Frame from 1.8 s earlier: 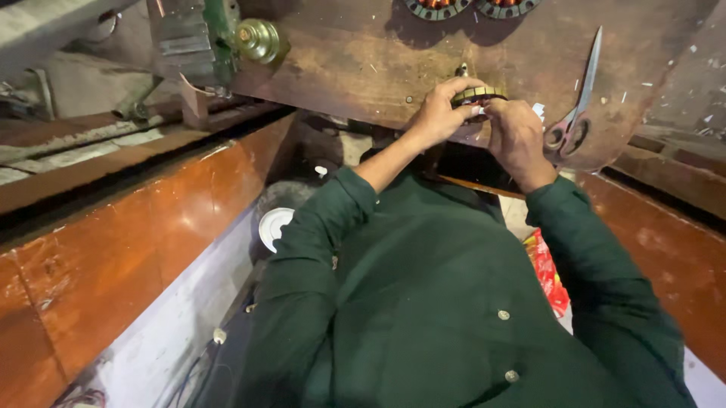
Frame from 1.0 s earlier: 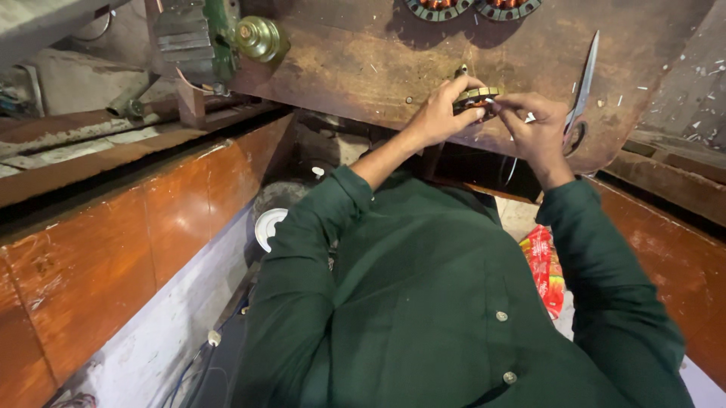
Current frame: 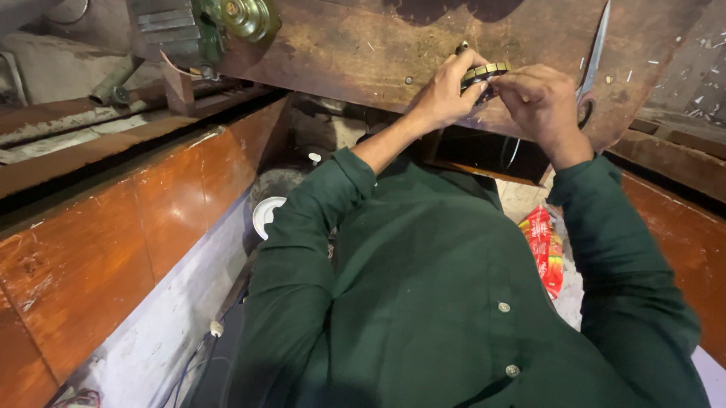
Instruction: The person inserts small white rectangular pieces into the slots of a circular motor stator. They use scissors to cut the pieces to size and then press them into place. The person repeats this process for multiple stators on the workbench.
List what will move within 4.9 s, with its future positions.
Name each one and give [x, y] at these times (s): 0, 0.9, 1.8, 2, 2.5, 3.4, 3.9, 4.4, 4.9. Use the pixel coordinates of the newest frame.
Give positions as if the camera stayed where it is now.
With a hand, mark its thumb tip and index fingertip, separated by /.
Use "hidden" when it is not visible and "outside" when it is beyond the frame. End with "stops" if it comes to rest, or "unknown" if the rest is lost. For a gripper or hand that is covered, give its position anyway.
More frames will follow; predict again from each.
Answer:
copper-wound motor stator with shaft: [484, 79] [469, 89] [467, 90] [475, 94] [478, 118] [487, 102] [482, 103] [468, 103] [472, 95]
left hand: [480, 86]/[485, 68] [472, 89]/[479, 67] [471, 93]/[477, 73] [482, 102]/[483, 81] [474, 133]/[480, 107] [471, 112]/[483, 96] [479, 119]/[490, 103] [482, 109]/[488, 79] [476, 93]/[481, 69]
right hand: [498, 88]/[499, 84] [497, 99]/[481, 83] [490, 98]/[477, 86] [502, 98]/[501, 84] [498, 131]/[497, 104] [484, 117]/[495, 87] [523, 95]/[528, 89] [483, 114]/[487, 110] [481, 117]/[485, 107]

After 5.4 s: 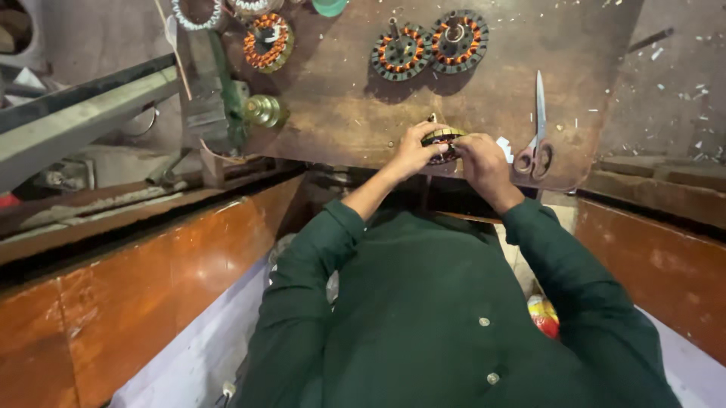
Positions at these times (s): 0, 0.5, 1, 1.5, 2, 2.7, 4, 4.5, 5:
copper-wound motor stator with shaft: [444, 144] [442, 138] [445, 138] [444, 128] [434, 137] [453, 141] [444, 138] stops
left hand: [440, 143]/[445, 125] [444, 146]/[448, 127] [447, 137]/[448, 126] [447, 127]/[447, 112] [446, 128]/[445, 115] [450, 151]/[459, 140] [444, 138]/[440, 117] [448, 138]/[448, 119] [447, 142]/[450, 121]
right hand: [459, 142]/[456, 136] [461, 148]/[454, 139] [460, 142]/[460, 134] [455, 134]/[445, 125] [452, 134]/[445, 126] [460, 148]/[460, 124] [520, 137]/[524, 128] [508, 132]/[515, 129] [517, 134]/[516, 125]

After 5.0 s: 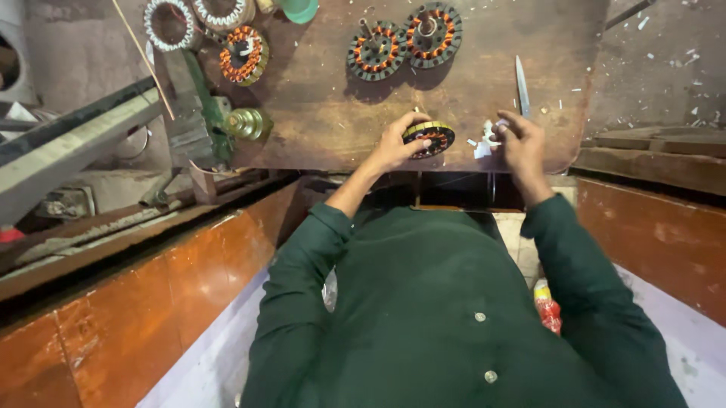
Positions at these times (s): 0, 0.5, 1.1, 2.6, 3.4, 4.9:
copper-wound motor stator with shaft: [429, 138] [429, 138] [425, 138] [434, 150] [435, 161] [420, 138]
small white insulation piece: [500, 122] [434, 137] [434, 135] hidden hidden hidden
left hand: [428, 143]/[429, 122] [432, 141]/[435, 124] [431, 139]/[433, 123] [430, 158]/[432, 139] [431, 171]/[427, 151] [419, 138]/[413, 121]
right hand: [498, 128]/[496, 119] [443, 141]/[440, 136] [442, 141]/[438, 134] [447, 154]/[448, 127] [449, 166]/[445, 148] [447, 180]/[444, 156]

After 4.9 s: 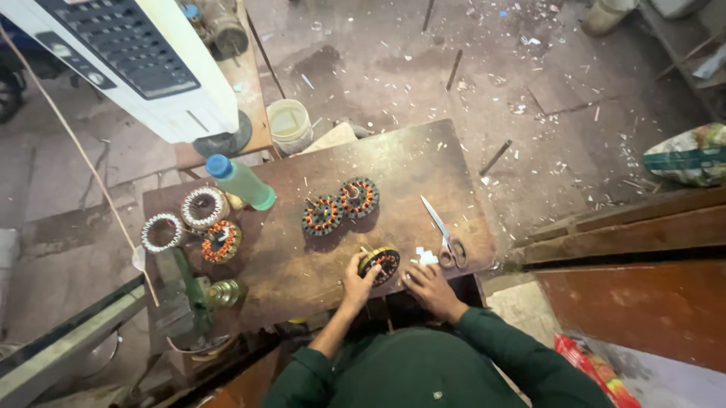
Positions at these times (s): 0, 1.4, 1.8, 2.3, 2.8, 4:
copper-wound motor stator with shaft: [380, 265] [387, 265] [390, 268] [390, 255] [389, 263] [394, 256]
small white insulation piece: hidden [391, 249] [395, 250] [396, 256] [397, 262] [396, 250]
left hand: [379, 266]/[371, 254] [385, 248]/[385, 248] [392, 251]/[391, 247] [392, 255]/[374, 239] [394, 267]/[391, 251] [393, 258]/[390, 246]
right hand: [413, 295]/[404, 275] [396, 248]/[390, 246] [398, 249]/[394, 245] [411, 247]/[409, 243] [403, 261]/[400, 259] [404, 252]/[399, 246]

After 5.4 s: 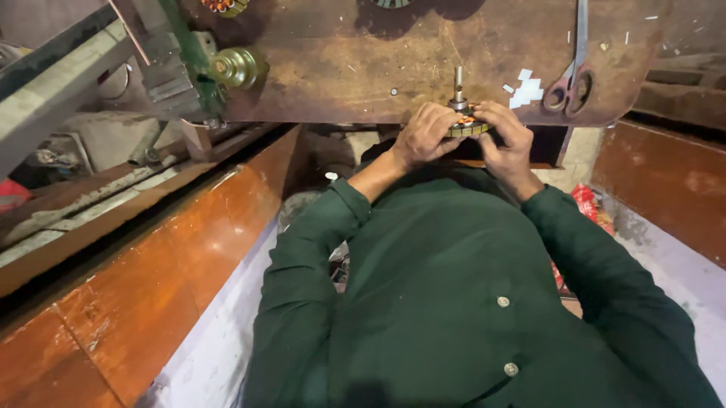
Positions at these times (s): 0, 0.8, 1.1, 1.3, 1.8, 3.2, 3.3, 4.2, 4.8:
copper-wound motor stator with shaft: [466, 125] [458, 100] [464, 99] [465, 104] [466, 96] [465, 93] [464, 93] [463, 124] [465, 118]
small white insulation piece: hidden [527, 92] [526, 82] [487, 111] [475, 103] [470, 96] [470, 96] hidden hidden
left hand: [461, 138]/[458, 115] [455, 103]/[447, 84] [460, 105]/[457, 77] [462, 110]/[465, 85] [465, 102]/[471, 81] [461, 96]/[459, 82] [461, 96]/[459, 82] [458, 138]/[457, 115] [460, 130]/[463, 106]
right hand: [480, 133]/[479, 114] [533, 100]/[537, 91] [531, 85]/[535, 80] [497, 116]/[499, 108] [484, 104]/[486, 100] [480, 104]/[477, 100] [477, 105]/[476, 100] [480, 131]/[478, 111] [472, 126]/[475, 100]

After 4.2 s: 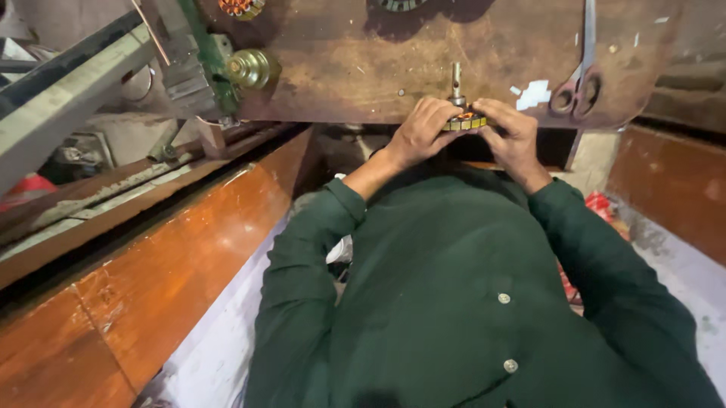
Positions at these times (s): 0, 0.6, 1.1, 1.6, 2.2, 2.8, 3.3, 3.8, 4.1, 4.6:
copper-wound motor stator with shaft: [464, 120] [465, 114] [481, 135] [473, 91] [480, 96] [482, 105] [487, 101] [497, 93] [498, 101] [483, 100]
left hand: [459, 134]/[457, 110] [461, 126]/[462, 102] [467, 152]/[481, 138] [467, 122]/[446, 60] [477, 140]/[456, 72] [467, 140]/[453, 72] [471, 140]/[450, 73] [488, 136]/[475, 74] [498, 103]/[507, 69] [492, 104]/[488, 93]
right hand: [481, 127]/[478, 106] [473, 122]/[476, 97] [468, 108]/[466, 109] [459, 118]/[496, 72] [460, 116]/[483, 72] [474, 126]/[495, 77] [490, 92]/[495, 83] [501, 100]/[507, 70] [495, 102]/[496, 86] [490, 115]/[484, 113]

